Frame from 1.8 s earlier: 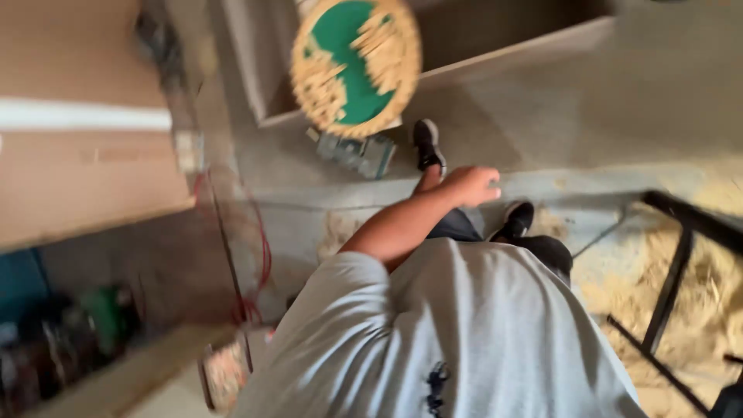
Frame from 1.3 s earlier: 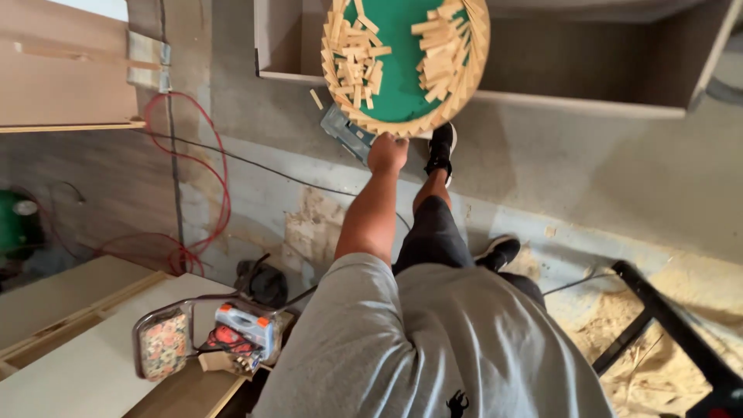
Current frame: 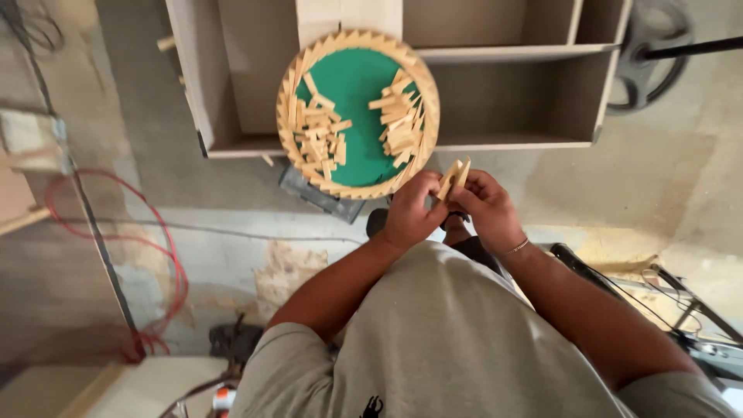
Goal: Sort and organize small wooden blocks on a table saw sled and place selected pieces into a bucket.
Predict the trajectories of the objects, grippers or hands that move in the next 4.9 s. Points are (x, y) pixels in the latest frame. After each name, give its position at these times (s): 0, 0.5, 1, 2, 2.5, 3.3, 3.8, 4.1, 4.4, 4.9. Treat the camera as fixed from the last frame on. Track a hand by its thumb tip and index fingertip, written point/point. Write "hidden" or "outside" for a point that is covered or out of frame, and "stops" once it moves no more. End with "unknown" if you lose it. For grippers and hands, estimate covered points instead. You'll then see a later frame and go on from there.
small wooden wedge block: (462, 175) (535, 212) (539, 223) (511, 227) (481, 225) (425, 153) hidden hidden hidden hidden
small wooden wedge block: (447, 181) (530, 211) (528, 227) (498, 241) (468, 236) (310, 148) hidden hidden hidden hidden
left hand: (443, 195)/(440, 192) (531, 228)/(529, 200) (538, 239)/(532, 226) (508, 248)/(497, 242) (490, 243)/(482, 226) (317, 165)/(316, 162) (339, 178)/(328, 177) (402, 252)/(393, 245) (453, 309)/(447, 294) outside
right hand: (453, 188)/(454, 177) (521, 234)/(528, 214) (531, 242)/(529, 228) (495, 243)/(504, 232) (480, 237)/(492, 230) (424, 158)/(427, 159) (438, 212)/(444, 221) (493, 304)/(496, 309) (506, 384)/(504, 387) outside

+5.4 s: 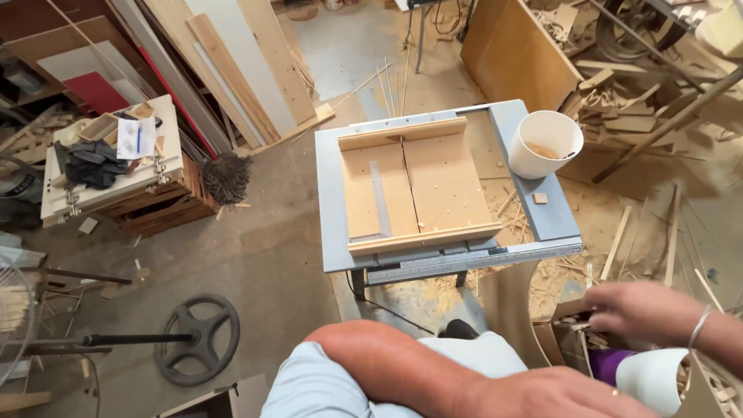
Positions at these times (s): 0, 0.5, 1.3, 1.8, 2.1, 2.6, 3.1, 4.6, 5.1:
left hand: outside (430, 221)/(426, 214) (454, 217)/(449, 222) (439, 188)/(435, 184) (471, 211)/(463, 214) (486, 205)/(487, 213) (443, 189)/(443, 193) (435, 213)/(429, 216) (437, 212)/(428, 217)
right hand: (592, 326)/(593, 315) (488, 185)/(494, 186) (461, 141)/(453, 140) (483, 173)/(475, 184) (493, 191)/(484, 197) (494, 202)/(480, 203) (491, 222)/(485, 229) (520, 159)/(515, 153) (535, 127)/(532, 126)

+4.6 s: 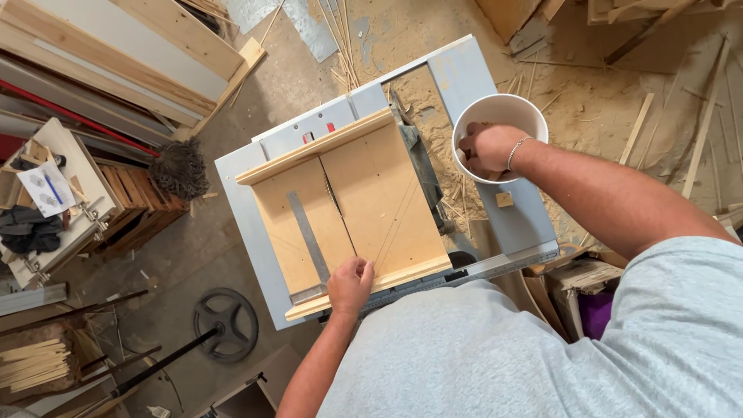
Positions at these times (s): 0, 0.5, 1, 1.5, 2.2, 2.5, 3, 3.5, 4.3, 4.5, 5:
small wooden block: hidden hidden (379, 232) (365, 264) stops
left hand: (372, 266)/(366, 268) (373, 266)/(366, 268) (373, 266)/(365, 265) (374, 265)/(367, 265) (375, 264)/(367, 265) (375, 264)/(366, 263) (372, 262)/(363, 273) (375, 265)/(365, 265) (374, 234)/(370, 225) (364, 208)/(360, 196) (370, 220)/(364, 220)
right hand: (471, 167)/(464, 153) (480, 135)/(478, 127) (390, 231)/(386, 223) (475, 166)/(498, 135) (493, 158)/(502, 126) (516, 149)/(500, 121) (456, 183)/(444, 167) (397, 187)/(395, 181) (392, 202)/(384, 191) (385, 201)/(386, 197) (426, 214)/(433, 209)

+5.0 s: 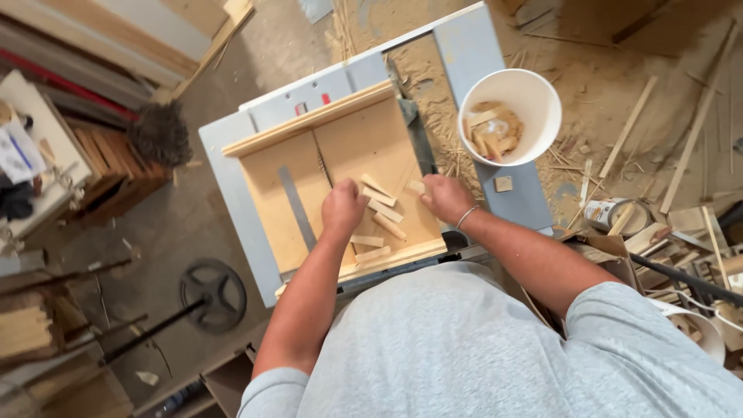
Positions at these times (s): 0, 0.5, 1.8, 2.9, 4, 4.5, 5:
small wooden block: hidden hidden hidden (358, 226) (341, 241) (342, 235) (349, 231)
small wooden block: hidden hidden hidden (402, 187) (374, 166) stops
left hand: (362, 199)/(356, 199) (439, 143)/(434, 134) (343, 255)/(341, 260) (367, 239)/(356, 228) (351, 243)/(346, 236) (353, 248)/(356, 236) (357, 260)/(357, 259)
right hand: (421, 196)/(428, 191) (451, 205)/(455, 199) (485, 129)/(498, 128) (389, 211)/(396, 191) (376, 207)/(377, 202) (370, 230)/(374, 222) (388, 226)/(386, 218)

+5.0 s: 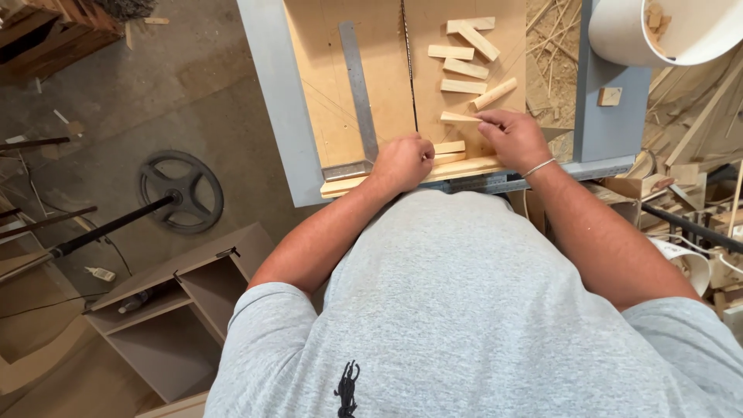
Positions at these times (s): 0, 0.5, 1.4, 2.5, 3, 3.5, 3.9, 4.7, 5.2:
small wooden block: (449, 158) (449, 158) (476, 109) (444, 152) (433, 153) (416, 157) stops
small wooden wedge block: (449, 147) (444, 146) (448, 152) (437, 170) stops
small wooden block: (495, 94) (495, 94) (495, 94) (495, 94) (495, 94) (495, 94) (495, 94) (451, 131) (418, 137)
small wooden block: (460, 118) (454, 122) (454, 122) (456, 115) (459, 118) (433, 131) (418, 147) stops
left hand: (430, 162)/(429, 161) (430, 164)/(433, 161) (441, 158)/(442, 141) (435, 160)/(430, 152) (421, 166)/(420, 151) (410, 131)/(409, 116) (406, 134)/(408, 128) (439, 135)/(447, 119) (406, 141)/(405, 136)
right hand: (480, 125)/(477, 114) (459, 153)/(458, 140) (487, 125)/(476, 110) (466, 131)/(467, 114) (462, 121)/(459, 120) (441, 142)/(440, 132) (430, 140)/(424, 135) (461, 122)/(457, 132) (470, 97)/(475, 84)

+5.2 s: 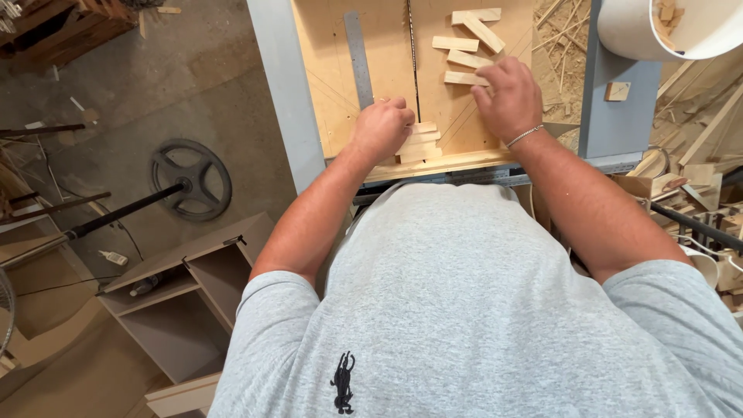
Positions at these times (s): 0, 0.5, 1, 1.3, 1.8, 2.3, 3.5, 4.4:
small wooden block: (417, 147) (417, 147) (417, 147) (417, 147) (410, 148) (396, 153) (388, 156) (395, 149)
small wooden wedge block: (421, 156) (421, 156) (421, 156) (421, 156) (406, 151) (385, 162) (374, 170) (396, 157)
small wooden block: (419, 129) (416, 129) (416, 129) (416, 129) (408, 128) (391, 133) stops
small wooden block: (466, 79) (442, 100) (428, 107) (418, 116) (405, 119) (389, 122) stops
small wooden block: (420, 138) (420, 138) (420, 138) (420, 138) (412, 137) (395, 142) (390, 144) (395, 140)
left hand: (408, 133)/(407, 128) (406, 110)/(406, 97) (409, 112)/(407, 104) (396, 124)/(393, 124) (372, 141)/(361, 149) (374, 151)/(362, 157) stops
right hand: (473, 90)/(478, 76) (452, 117)/(452, 102) (452, 107)/(447, 102) (440, 115)/(435, 102) (430, 145)/(422, 121) (413, 158)/(399, 129) (397, 158)/(395, 160) (467, 75)/(467, 51)

